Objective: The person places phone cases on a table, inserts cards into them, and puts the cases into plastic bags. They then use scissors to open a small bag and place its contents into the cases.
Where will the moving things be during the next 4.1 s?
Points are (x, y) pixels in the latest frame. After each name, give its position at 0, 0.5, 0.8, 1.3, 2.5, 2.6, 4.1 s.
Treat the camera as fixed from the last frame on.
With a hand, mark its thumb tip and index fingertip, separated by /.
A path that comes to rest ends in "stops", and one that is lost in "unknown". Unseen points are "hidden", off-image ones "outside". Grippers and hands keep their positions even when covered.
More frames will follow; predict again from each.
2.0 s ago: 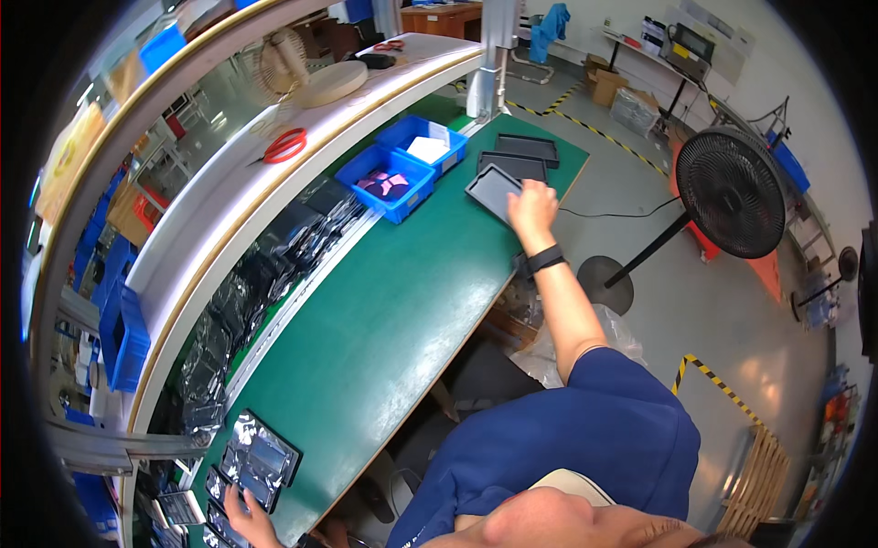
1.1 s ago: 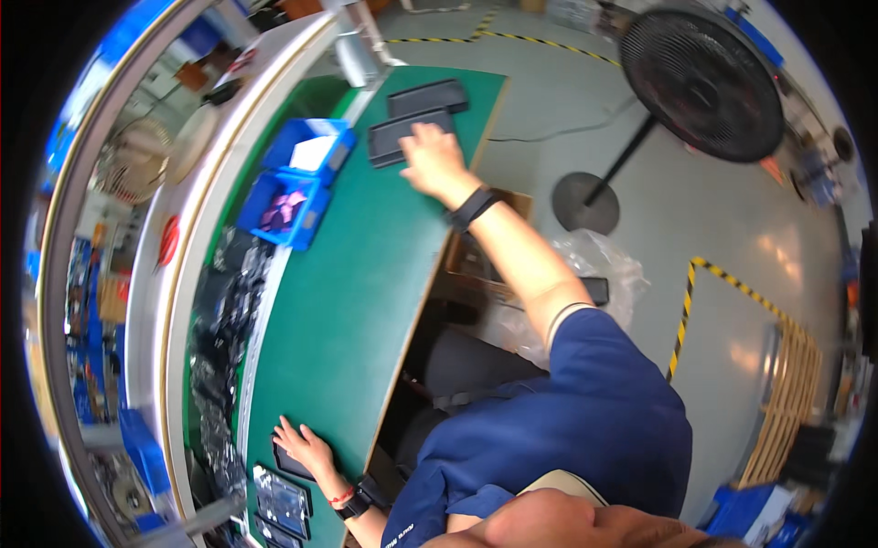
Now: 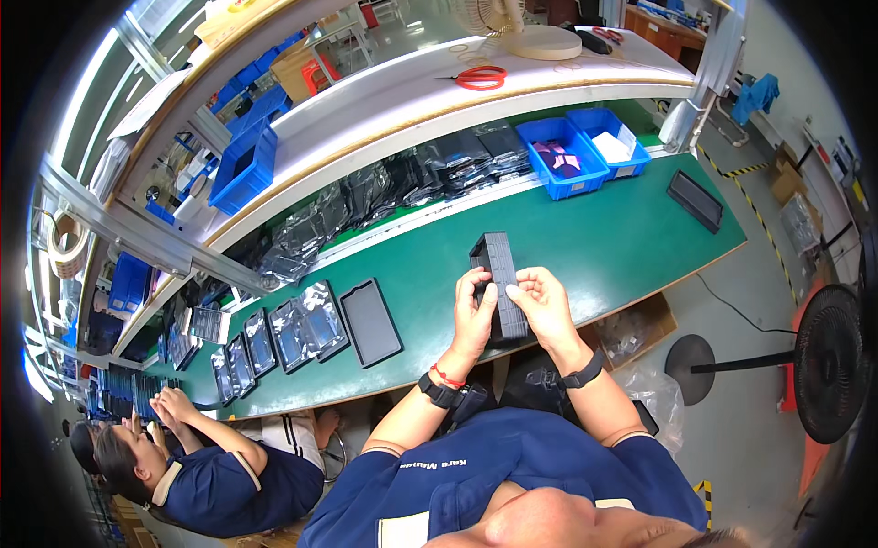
black plastic tray: hidden hidden (418, 288) (400, 294) stops
black plastic tray: hidden hidden hidden (486, 279) (435, 310) stops
black plastic tray: hidden hidden hidden hidden (585, 260) (588, 263) (523, 257)
black plastic tray: (499, 286) (486, 298) (526, 279) (568, 268) (645, 258) (644, 257) (608, 236)
left hand: (493, 288)/(489, 276) (475, 291)/(473, 305) (442, 284)/(432, 295) (490, 263)/(481, 283) (597, 256)/(583, 271) (605, 265)/(590, 277) (589, 278)/(585, 252)
right hand: (515, 285)/(519, 275) (491, 292)/(501, 301) (535, 270)/(541, 281) (581, 260)/(582, 271) (661, 256)/(654, 263) (660, 256)/(653, 263) (632, 229)/(640, 225)

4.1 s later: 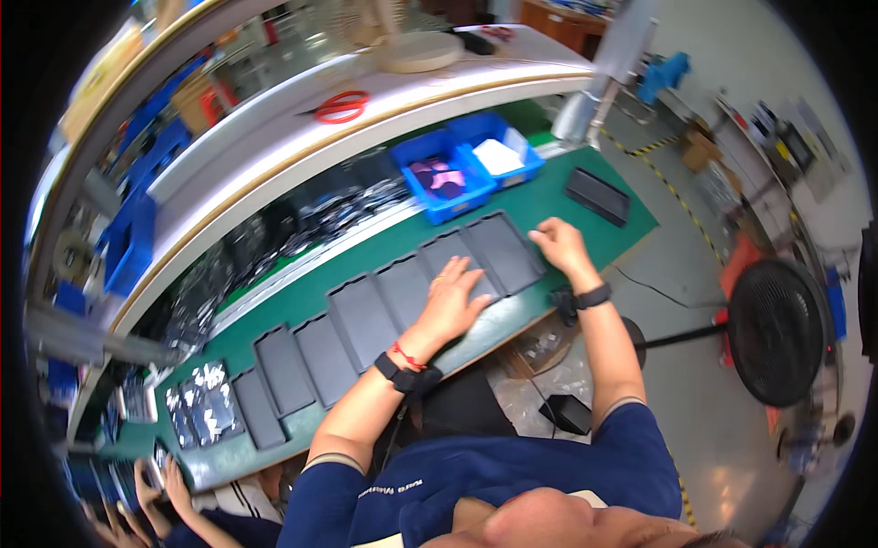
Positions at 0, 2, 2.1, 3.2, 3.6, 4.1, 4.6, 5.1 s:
bunch of pink and purple sticker packets: hidden (289, 382) (284, 389) (287, 381) (319, 359) (365, 325) (375, 312) (416, 293)
left hand: (487, 302)/(480, 274) (287, 392)/(299, 375) (280, 400)/(291, 385) (293, 388)/(292, 379) (327, 363)/(325, 354) (381, 331)/(377, 322) (386, 315)/(387, 307) (422, 294)/(430, 290)
right hand: (532, 238)/(541, 232) (285, 365)/(272, 352) (280, 370)/(267, 357) (300, 364)/(291, 344) (330, 344)/(335, 327) (378, 312)/(383, 309) (422, 282)/(433, 270) (467, 257)/(482, 250)

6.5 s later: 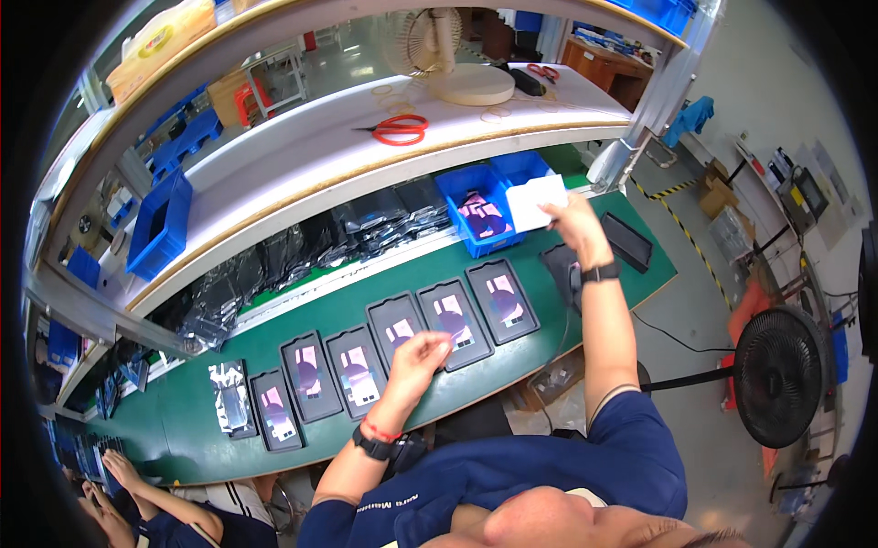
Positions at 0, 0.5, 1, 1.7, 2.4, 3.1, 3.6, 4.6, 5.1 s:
bunch of white paper cards: (536, 203) (392, 345) (304, 403) (262, 436) (275, 414) (334, 384) (373, 363) (422, 339) (438, 334)
left hand: (447, 346)/(449, 338) (397, 353)/(405, 339) (317, 408)/(312, 391) (272, 442)/(262, 424) (289, 421)/(280, 404) (352, 393)/(344, 377) (378, 373)/(377, 359) (427, 346)/(427, 335) (449, 336)/(447, 325)
right hand: (537, 207)/(535, 202) (426, 339)/(425, 336) (332, 388)/(340, 391) (287, 399)/(293, 391) (326, 370)/(329, 360) (365, 369)/(376, 353) (411, 345)/(410, 351) (450, 326)/(455, 318) (484, 311)/(496, 303)

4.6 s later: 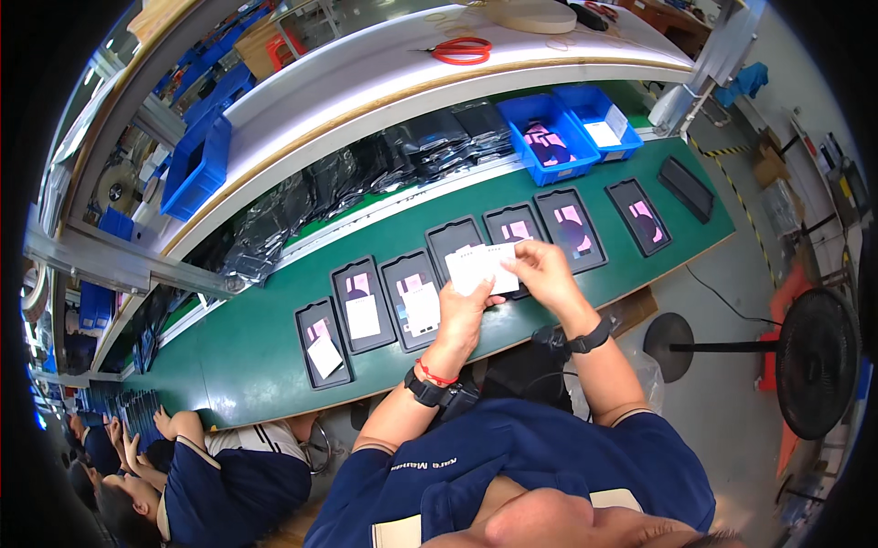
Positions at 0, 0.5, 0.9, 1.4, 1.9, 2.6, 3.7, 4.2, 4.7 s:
black plastic tray: (638, 216) (638, 216) (638, 216) (606, 219) stops
pink and purple sticker packet: (464, 264) (464, 264) (464, 264) (464, 264) (464, 264) (464, 264) (464, 264) (464, 264) (429, 271)
pink and purple sticker packet: (645, 222) (645, 222) (645, 222) (607, 219) stops
bunch of white paper cards: (480, 269) (497, 264) (511, 261) (511, 258) (550, 242) (607, 127) (597, 133) stops
white paper card: hidden hidden (464, 274) (464, 274) (464, 274) (464, 274) (464, 274) (464, 274) (429, 280)
white paper card: hidden hidden (573, 234) (611, 238) stops
phone screen in anti-static bag: hidden hidden hidden hidden hidden hidden (302, 207) (361, 304) (353, 310)
phone screen in anti-static bag: hidden hidden hidden hidden hidden hidden (256, 237) (270, 234) (277, 286)
left hand: (485, 277)/(484, 266) (508, 267)/(506, 256) (514, 262)/(519, 257) (507, 261)/(503, 252) (550, 253)/(546, 240) (366, 352)/(332, 327) (285, 244)/(282, 238) (296, 245)/(289, 212) (288, 307)/(288, 279)
right hand: (509, 257)/(514, 249) (544, 243)/(556, 236) (590, 234)/(588, 238) (617, 231)/(629, 219) (560, 232)/(559, 219) (608, 124)/(616, 112) (317, 224)/(305, 217) (362, 359)/(361, 310) (420, 300)/(419, 263)

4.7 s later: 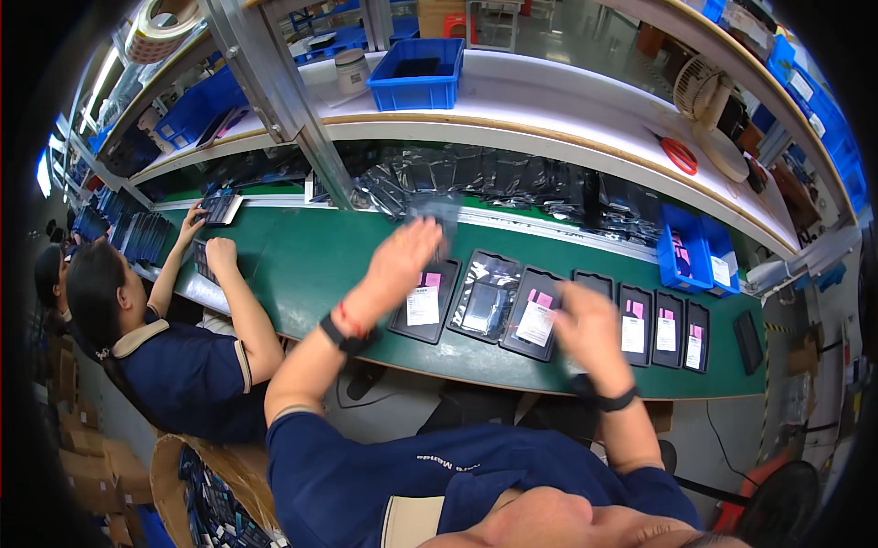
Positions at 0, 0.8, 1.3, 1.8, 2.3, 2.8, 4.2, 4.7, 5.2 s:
black plastic tray: (425, 299) (350, 281) (338, 280) (325, 279) (312, 278) hidden hidden hidden hidden
black plastic tray: (484, 296) (398, 287) (375, 281) stops
black plastic tray: (534, 314) (444, 298) (422, 297) stops
black plastic tray: (593, 299) (499, 290) (477, 289) stops
black plastic tray: (634, 325) (549, 302) (529, 298) stops
black plastic tray: (667, 329) (596, 308) (576, 310) stops
black plastic tray: (696, 337) (634, 314) (630, 309) (626, 302) (626, 302) (626, 302) (626, 302) (626, 302) (622, 319)
pink and purple sticker packet: (538, 307) (447, 290) (424, 291) (424, 291) hidden hidden hidden hidden hidden
pink and purple sticker packet: (634, 314) (551, 291) (531, 294) (531, 294) (531, 294) (531, 294) hidden hidden hidden
pink and purple sticker packet: (667, 318) (597, 298) (592, 297) (585, 296) (578, 295) hidden hidden hidden hidden
pink and purple sticker packet: (555, 301) (503, 288) (482, 288) (482, 288) hidden hidden hidden hidden hidden
pink and purple sticker packet: (694, 334) (635, 307) (631, 306) (625, 305) (619, 303) hidden hidden hidden hidden
white paper card: (535, 323) (447, 307) (423, 310) (423, 310) hidden hidden hidden hidden hidden
white paper card: (551, 309) (499, 294) (477, 299) (477, 299) hidden hidden hidden hidden hidden
white paper card: (632, 334) (552, 316) (528, 311) (528, 311) (528, 311) (528, 311) hidden hidden hidden
white paper card: (665, 334) (595, 316) (569, 310) (569, 310) (569, 310) (569, 310) hidden hidden hidden
white paper card: (693, 352) (632, 329) (629, 327) (624, 324) (617, 320) (617, 320) (617, 320) (617, 320) hidden
phone screen in anti-static bag: (484, 296) (398, 287) (375, 281) stops
phone screen in anti-static bag: (431, 230) (350, 279) (338, 278) (325, 278) (312, 278) hidden hidden hidden hidden
phone screen in anti-static bag: hidden hidden hidden (415, 180) (424, 293) stops
phone screen in anti-static bag: hidden hidden hidden (472, 177) (477, 282) (476, 291) stops
phone screen in anti-static bag: hidden hidden hidden hidden hidden (413, 178) (530, 302) stops
phone screen in anti-static bag: hidden hidden hidden hidden hidden (477, 172) (582, 312) stops
phone screen in anti-static bag: hidden hidden hidden hidden hidden hidden (506, 184) (539, 212) (622, 319)
left hand: (417, 255)/(437, 231) (373, 312)/(358, 294) (419, 217)/(423, 189) (426, 205)/(433, 188) (441, 346)/(435, 300) (425, 218)/(434, 183) (464, 267)/(458, 245) (462, 336)/(458, 314) (534, 363)/(531, 329)
right hand: (552, 322)/(566, 293) (643, 318)/(654, 330) (503, 225)/(500, 191) (466, 198)/(461, 190) (478, 322)/(478, 294) (477, 200)/(464, 169) (512, 222)/(500, 196) (551, 235)/(534, 215) (597, 376)/(614, 322)

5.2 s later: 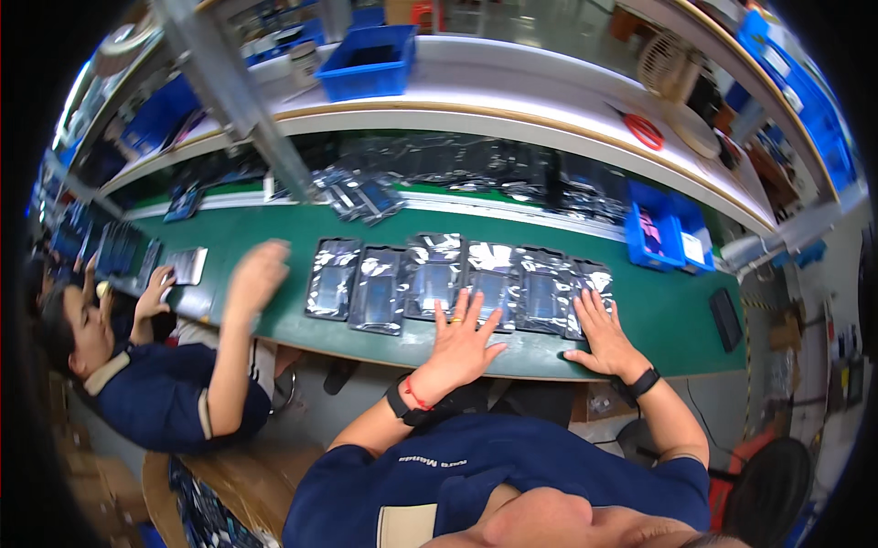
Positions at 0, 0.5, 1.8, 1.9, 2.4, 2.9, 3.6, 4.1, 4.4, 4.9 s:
black plastic tray: (332, 278) (264, 271) hidden hidden hidden hidden hidden hidden hidden hidden
black plastic tray: (379, 289) (295, 263) (246, 250) stops
black plastic tray: (434, 277) (337, 257) (282, 260) stops
black plastic tray: (490, 285) (386, 268) (320, 261) stops
black plastic tray: (543, 290) (424, 271) (366, 266) stops
black plastic tray: (590, 297) (460, 274) hidden hidden hidden hidden hidden hidden hidden hidden
stack of black plastic trays: (724, 318) (724, 318) (660, 311) (622, 304) (534, 310) (562, 309) (600, 322) (595, 327) (602, 331) (636, 334)
phone screen in anti-static bag: (332, 278) (264, 271) hidden hidden hidden hidden hidden hidden hidden hidden
phone screen in anti-static bag: (379, 289) (295, 263) (246, 250) stops
phone screen in anti-static bag: (434, 277) (337, 257) (282, 260) stops
phone screen in anti-static bag: (490, 285) (387, 269) (320, 261) stops
phone screen in anti-static bag: (543, 290) (424, 271) hidden hidden hidden hidden hidden hidden hidden hidden
phone screen in anti-static bag: (590, 297) (460, 273) (366, 266) stops
left hand: (500, 345)/(495, 312) (358, 302)/(347, 287) (535, 341)/(535, 329) (567, 333)/(565, 322) (528, 307)/(520, 311) (486, 281)/(473, 278) (532, 295)/(522, 308) (591, 319)/(569, 331) (602, 325)/(586, 336) (605, 329)/(589, 330)
right hand: (567, 356)/(581, 301) (417, 337)/(437, 281) (675, 319)/(681, 311) (629, 320)/(640, 306) (526, 319)/(533, 325) (563, 309)/(558, 315) (593, 324)/(587, 330) (596, 328)/(591, 336) (604, 332)/(601, 340) (639, 340)/(633, 345)

